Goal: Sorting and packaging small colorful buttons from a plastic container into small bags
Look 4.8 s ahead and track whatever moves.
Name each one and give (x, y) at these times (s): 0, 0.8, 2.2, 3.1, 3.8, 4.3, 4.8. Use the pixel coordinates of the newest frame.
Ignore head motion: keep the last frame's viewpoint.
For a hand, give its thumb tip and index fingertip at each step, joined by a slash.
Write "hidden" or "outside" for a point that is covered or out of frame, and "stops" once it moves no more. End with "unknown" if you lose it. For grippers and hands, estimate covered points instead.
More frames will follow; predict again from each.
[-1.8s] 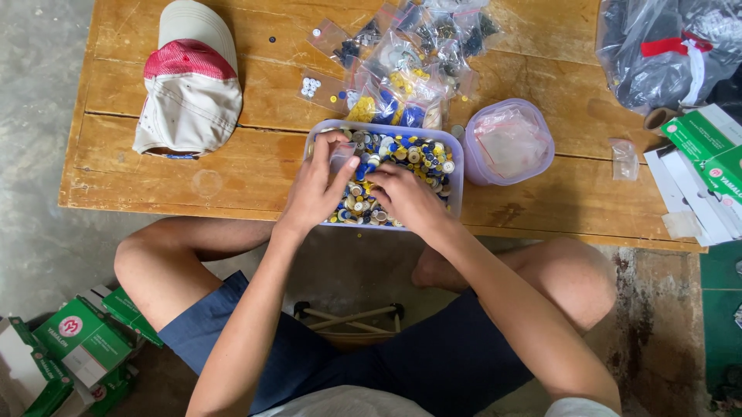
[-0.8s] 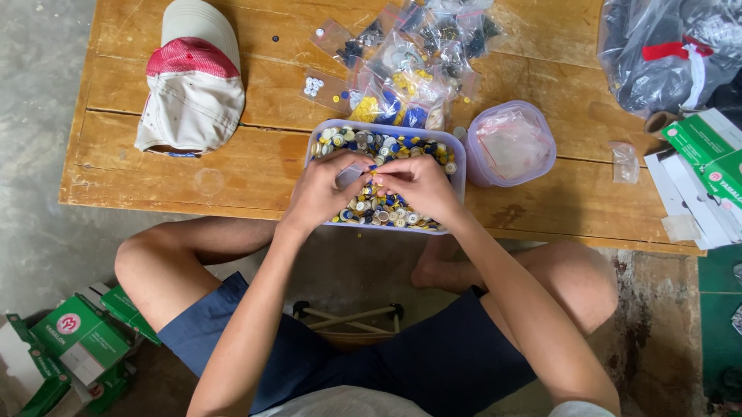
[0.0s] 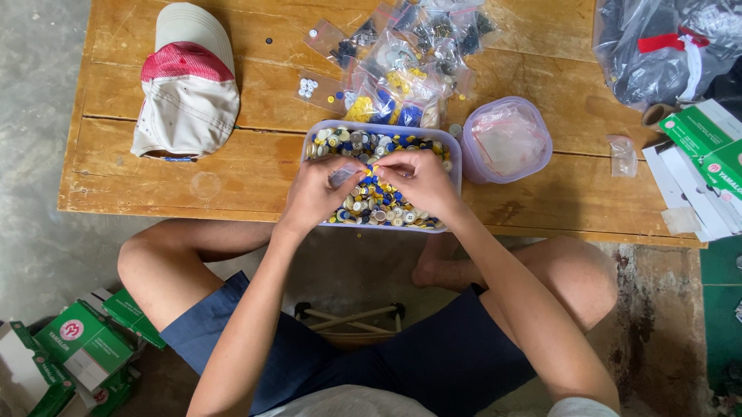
small clear zip bag: (343, 176) (344, 178) (352, 180) (356, 180) (351, 181) (343, 171) (346, 154)
left hand: (359, 178)/(365, 171) (361, 184)/(365, 176) (365, 189)/(371, 183) (368, 192)/(367, 169) (365, 191)/(363, 164) (364, 168)/(358, 167) (341, 176)/(348, 142)
right hand: (380, 172)/(372, 163) (374, 177)/(367, 171) (383, 175)/(378, 172) (378, 165)/(369, 159) (369, 175)/(357, 168) (367, 207)/(362, 198) (372, 193)/(363, 193)

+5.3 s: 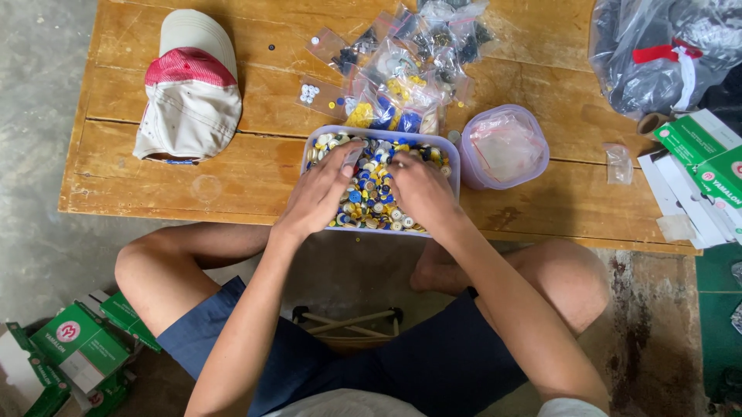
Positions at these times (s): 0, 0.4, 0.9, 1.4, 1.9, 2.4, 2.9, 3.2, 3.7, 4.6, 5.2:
small clear zip bag: (352, 158) (355, 166) (354, 170) (359, 170) (359, 168) (356, 172) (352, 177) stops
left hand: (351, 165)/(361, 144) (362, 173)/(364, 157) (366, 176)/(364, 155) (366, 176)/(365, 156) (361, 177)/(367, 155) (354, 185)/(368, 151) (361, 189)/(369, 155) (357, 190)/(367, 158) (357, 189)/(365, 160) (354, 190)/(362, 162) (352, 190)/(361, 164)
right hand: (390, 184)/(388, 175) (381, 214)/(372, 216) (390, 180)/(387, 173) (384, 180)/(378, 169) (382, 185)/(374, 174) (385, 187)/(372, 171) (376, 188)/(368, 173) (378, 186)/(368, 174) (381, 182)/(369, 170) (381, 181)/(367, 166) (395, 171)/(380, 164)

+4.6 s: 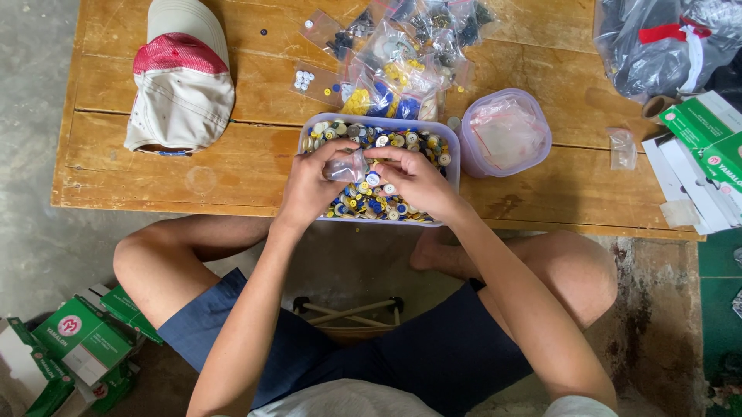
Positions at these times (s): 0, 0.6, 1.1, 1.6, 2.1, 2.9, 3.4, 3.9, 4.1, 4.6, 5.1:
small clear zip bag: (345, 167) (345, 167) (347, 167) (347, 169) (343, 171) (341, 171) (345, 177) (368, 155) (358, 144) (337, 132) (359, 132)
left hand: (351, 178)/(358, 148) (348, 178)/(358, 151) (348, 177)/(360, 151) (345, 176)/(362, 157) (353, 177)/(361, 157) (360, 174)/(362, 163) (359, 185)/(356, 167) (381, 168)/(385, 132) (372, 153)/(375, 125) (317, 114)/(349, 113) (365, 136)/(369, 118)
right hand: (378, 169)/(364, 154) (393, 158)/(378, 151) (373, 180)/(362, 175) (367, 180)/(363, 174) (370, 174)/(369, 165) (365, 171)/(356, 170) (361, 173)/(347, 172) (374, 152)/(369, 144) (402, 151)/(400, 141) (383, 169)/(382, 156) (398, 141)/(390, 136)

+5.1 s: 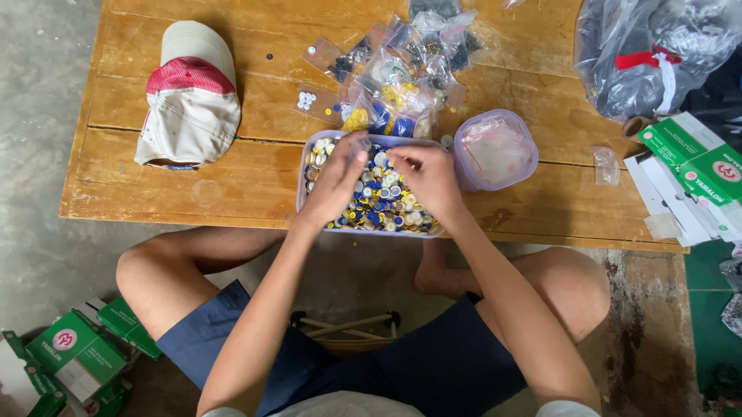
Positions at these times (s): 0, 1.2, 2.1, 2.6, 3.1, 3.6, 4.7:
left hand: (365, 151)/(368, 134) (354, 151)/(368, 149) (344, 145)/(354, 135) (367, 185)/(363, 146) (366, 166)/(361, 141) (364, 156)/(367, 144) (354, 149)/(367, 138)
right hand: (395, 156)/(387, 152) (395, 182)/(383, 172) (374, 192)/(369, 183) (381, 188)/(379, 179) (379, 190)/(378, 186) (386, 177)/(381, 172) (382, 180)/(382, 176)

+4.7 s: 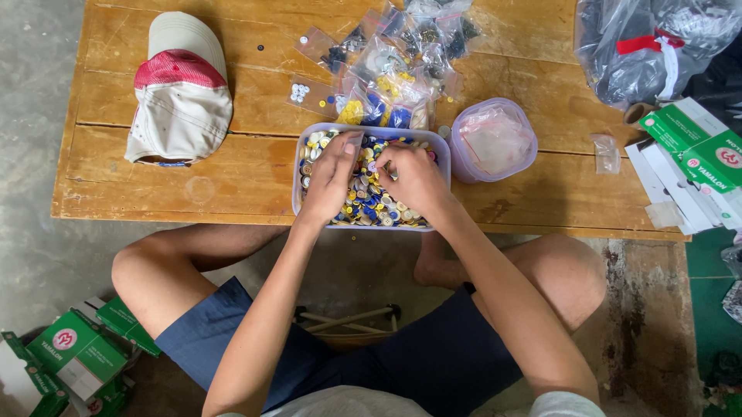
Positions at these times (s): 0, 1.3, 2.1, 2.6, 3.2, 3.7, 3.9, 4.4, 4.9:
small clear zip bag: (350, 147) (336, 141) (351, 157) (353, 159) (357, 160) (360, 157) (338, 143) (348, 146) (334, 143)
left hand: (347, 141)/(361, 129) (320, 130)/(331, 116) (371, 166)/(365, 134) (376, 166)/(371, 142) (374, 162)/(375, 145) (371, 159)/(373, 142) (332, 133)/(340, 125) (334, 140)/(341, 145) (347, 140)/(348, 142)
right hand: (377, 172)/(378, 168) (373, 165)/(363, 158) (380, 158)/(378, 148) (378, 157)/(378, 148) (384, 146)/(376, 134) (395, 144)/(379, 131) (407, 155)/(395, 147) (389, 182)/(385, 168) (394, 159)/(383, 154)

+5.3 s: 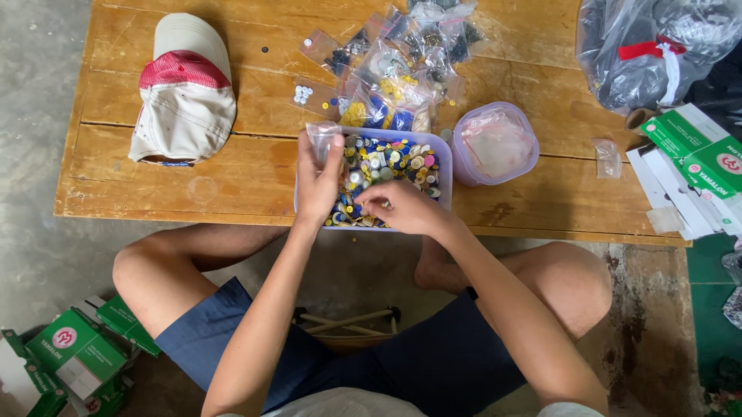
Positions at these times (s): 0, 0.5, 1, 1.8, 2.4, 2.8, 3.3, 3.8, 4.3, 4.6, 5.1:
small clear zip bag: (323, 140) (328, 141) (333, 139) (330, 136) (336, 142) (336, 141) (356, 151) (358, 148) (326, 136) (341, 143) (348, 146)
left hand: (335, 138)/(329, 132) (345, 139)/(345, 141) (343, 139)/(337, 144) (323, 135)/(334, 127) (324, 139)/(342, 137) (324, 139)/(340, 133) (363, 149)/(366, 130) (352, 144)/(360, 134) (338, 143)/(332, 132) (338, 153)/(333, 147) (350, 150)/(346, 149)
right hand: (367, 206)/(356, 203) (400, 175)/(391, 160) (389, 187)/(382, 178) (391, 169)/(382, 162) (373, 188)/(370, 188) (371, 194)/(367, 186) (383, 154)/(376, 153) (400, 138)/(389, 131) (370, 184)/(361, 178) (390, 169)/(389, 164) (385, 175)/(380, 167)

